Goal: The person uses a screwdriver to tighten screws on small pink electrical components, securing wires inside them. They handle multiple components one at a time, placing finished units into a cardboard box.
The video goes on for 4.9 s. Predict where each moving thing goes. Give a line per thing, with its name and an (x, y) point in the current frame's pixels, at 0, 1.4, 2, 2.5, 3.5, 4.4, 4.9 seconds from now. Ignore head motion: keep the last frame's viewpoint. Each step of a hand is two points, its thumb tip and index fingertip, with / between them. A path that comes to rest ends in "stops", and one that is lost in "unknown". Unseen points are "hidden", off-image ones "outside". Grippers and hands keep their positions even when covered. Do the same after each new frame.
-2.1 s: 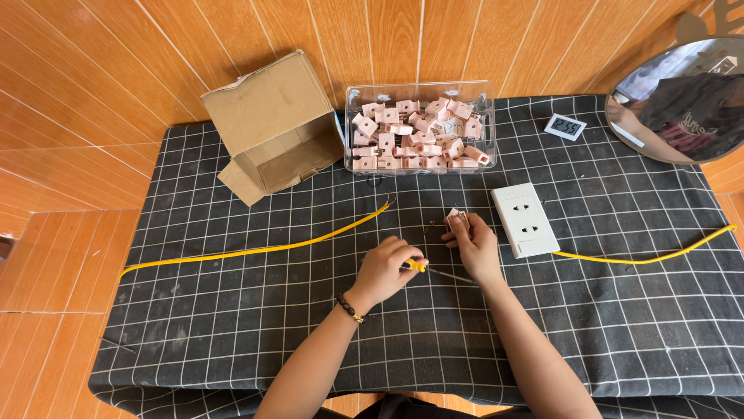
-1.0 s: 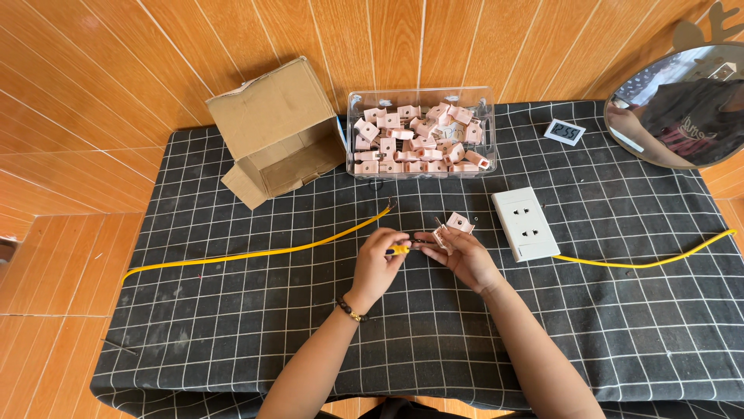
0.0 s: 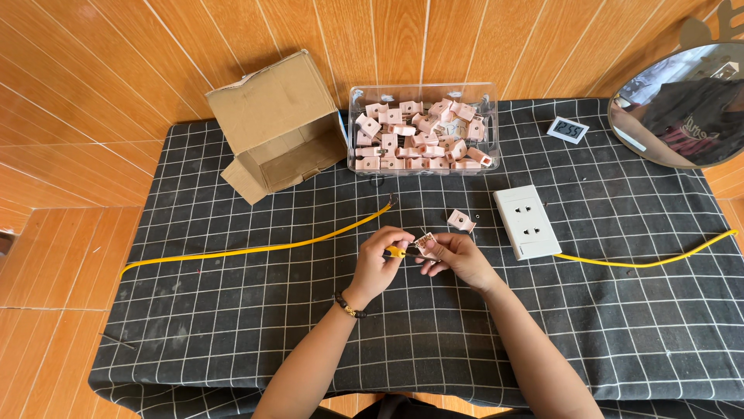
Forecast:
yellow and blue screwdriver: (402, 254) (402, 230) (408, 240) (409, 236) (426, 265) (427, 274) (427, 274)
pink plug body with prongs: (427, 246) (451, 222) (456, 220) (454, 220) (465, 218) (450, 227) (434, 238)
pink plug cover: (460, 220) (460, 220) (460, 220) (460, 220) (460, 220) (433, 229) (412, 242)
left hand: (405, 241)/(413, 237) (404, 237)/(402, 223) (407, 247)/(406, 237) (403, 243)/(411, 234) (424, 268)/(428, 261) (426, 265)/(428, 227) (417, 248)/(413, 241)
right hand: (423, 242)/(414, 247) (448, 223)/(442, 219) (453, 222)/(449, 215) (453, 226)/(456, 218) (465, 218)/(465, 207) (455, 221)/(441, 219) (438, 233)/(426, 233)

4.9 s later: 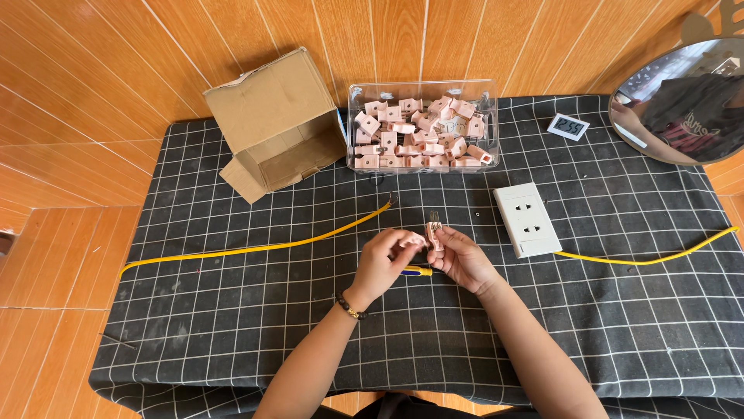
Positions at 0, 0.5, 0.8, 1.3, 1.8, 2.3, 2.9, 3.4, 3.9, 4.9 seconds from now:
pink plug body with prongs: (435, 235) (427, 238) (433, 236) (431, 239) (428, 241) (427, 240) (425, 238) (427, 238) (427, 239) (394, 233)
pink plug cover: (413, 240) (407, 234) (413, 232) (416, 237) (410, 234) (419, 239) (422, 238) (423, 239) (424, 239) (394, 232)
left hand: (418, 246)/(414, 238) (407, 241)/(408, 235) (419, 250)/(415, 224) (421, 254)/(414, 222) (417, 251)/(403, 217) (420, 253)/(418, 225) (422, 257)/(427, 233) (421, 257)/(427, 235) (422, 259)/(428, 236) (386, 225)/(390, 240)
right hand: (438, 231)/(427, 230) (425, 240)/(416, 236) (431, 235)/(421, 232) (434, 233)/(420, 233) (428, 236)/(416, 235) (426, 234)/(415, 231) (418, 242)/(411, 230) (416, 244)/(413, 230) (417, 245)/(415, 232) (429, 241)/(424, 223)

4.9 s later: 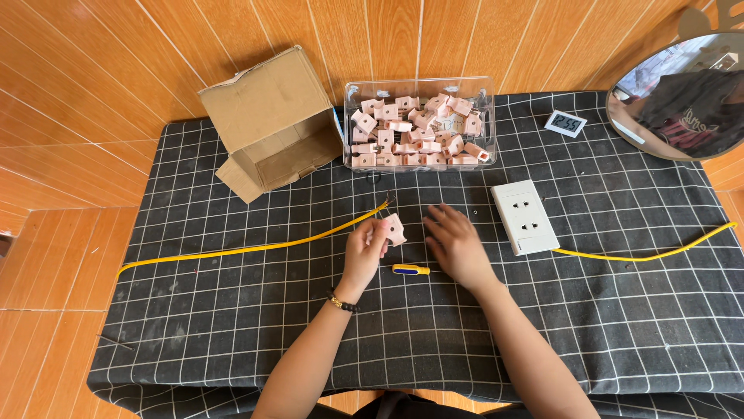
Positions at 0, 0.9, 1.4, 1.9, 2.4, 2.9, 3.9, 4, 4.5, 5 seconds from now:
pink plug body with prongs: (393, 229) (398, 232) (397, 232) (383, 225) (366, 216) (388, 226) (398, 231) (399, 233) (407, 235) (406, 231)
pink plug cover: (393, 229) (398, 232) (397, 232) (383, 225) (366, 216) (388, 226) (398, 231) (399, 233) (407, 235) (408, 233)
left hand: (385, 222)/(389, 237) (391, 226)/(393, 237) (390, 225)/(393, 236) (372, 219)/(379, 232) (352, 212)/(361, 223) (379, 219)/(383, 236) (390, 225)/(392, 237) (391, 226)/(394, 237) (404, 230)/(403, 235) (405, 231)/(404, 234)
right hand: (428, 238)/(423, 220) (427, 241)/(427, 215) (429, 238)/(445, 207) (440, 235)/(429, 211) (438, 233)/(429, 213) (383, 267)/(386, 235) (426, 237)/(424, 231) (425, 236)/(425, 230) (434, 222)/(431, 219) (410, 240)/(411, 236)

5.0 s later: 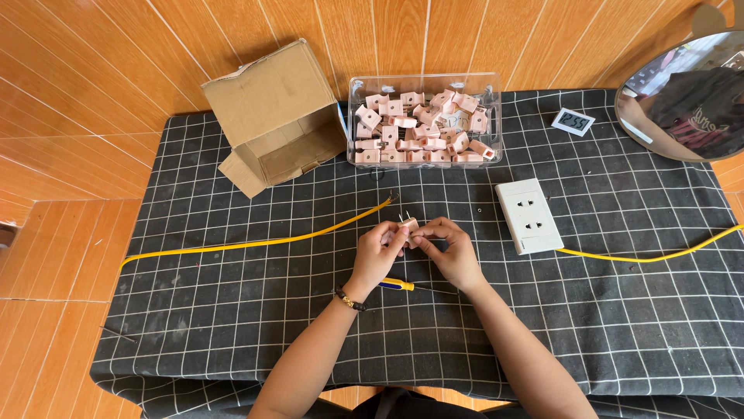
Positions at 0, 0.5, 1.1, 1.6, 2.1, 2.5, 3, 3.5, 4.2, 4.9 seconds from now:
pink plug body with prongs: (409, 229) (412, 232) (405, 228) (411, 231) (413, 234) (415, 235) (415, 234) (415, 235) (417, 236) (420, 245)
pink plug cover: (410, 232) (413, 234) (405, 228) (411, 232) (413, 236) (415, 236) (415, 236) (415, 235) (417, 236) (420, 245)
left hand: (408, 230)/(407, 233) (407, 230)/(407, 233) (400, 224)/(400, 229) (406, 228)/(404, 231) (412, 231)/(411, 235) (411, 232)/(409, 237) (410, 232)/(409, 236) (411, 233)/(409, 236) (413, 234)/(411, 236) (415, 240)/(419, 244)
right hand: (413, 239)/(413, 235) (417, 233)/(416, 230) (408, 279)/(401, 271) (423, 234)/(424, 229) (413, 240)/(419, 232) (440, 218)/(443, 213) (415, 248)/(424, 219) (436, 230)/(435, 223) (430, 229)/(430, 225) (421, 235)/(415, 236)

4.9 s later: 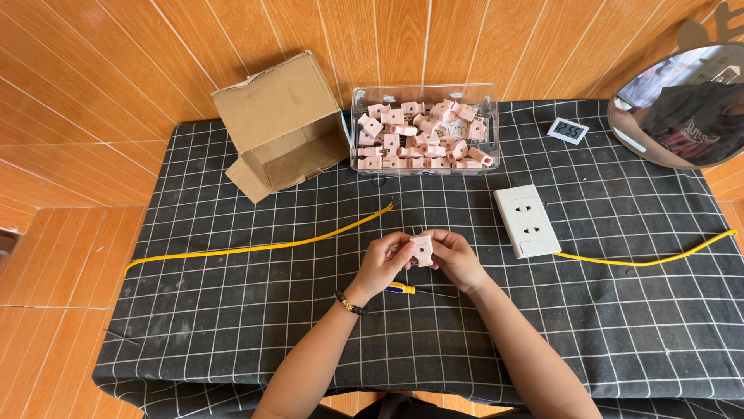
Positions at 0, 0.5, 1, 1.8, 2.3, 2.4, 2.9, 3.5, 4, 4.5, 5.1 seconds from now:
yellow and blue screwdriver: (412, 290) (412, 290) (412, 290) (412, 290) (412, 290) (410, 288) (404, 264) (397, 236) (407, 236) stops
pink plug body with prongs: (421, 249) (422, 250) (422, 247) (420, 246) (466, 213) (473, 208) (476, 206) (472, 207) (465, 210) (460, 213) (455, 216)
pink plug cover: (421, 249) (422, 250) (422, 247) (420, 246) (466, 213) (473, 208) (476, 206) (472, 207) (465, 210) (460, 213) (454, 217)
left hand: (416, 244)/(420, 248) (417, 246)/(419, 250) (417, 244)/(419, 246) (415, 243)/(416, 242) (424, 296)/(422, 277) (414, 296)/(423, 279) (396, 302)/(398, 277) (392, 237)/(399, 228) (406, 245)/(404, 233) (411, 247)/(408, 237) (409, 241)/(411, 231)
right hand: (422, 239)/(416, 241) (432, 227)/(415, 238) (414, 249)/(414, 240) (411, 248)/(411, 240) (458, 218)/(456, 214) (465, 212)/(464, 209) (466, 211)/(468, 206) (461, 212)/(464, 206) (453, 217)/(461, 211) (450, 221)/(459, 214) (449, 226)/(463, 219)

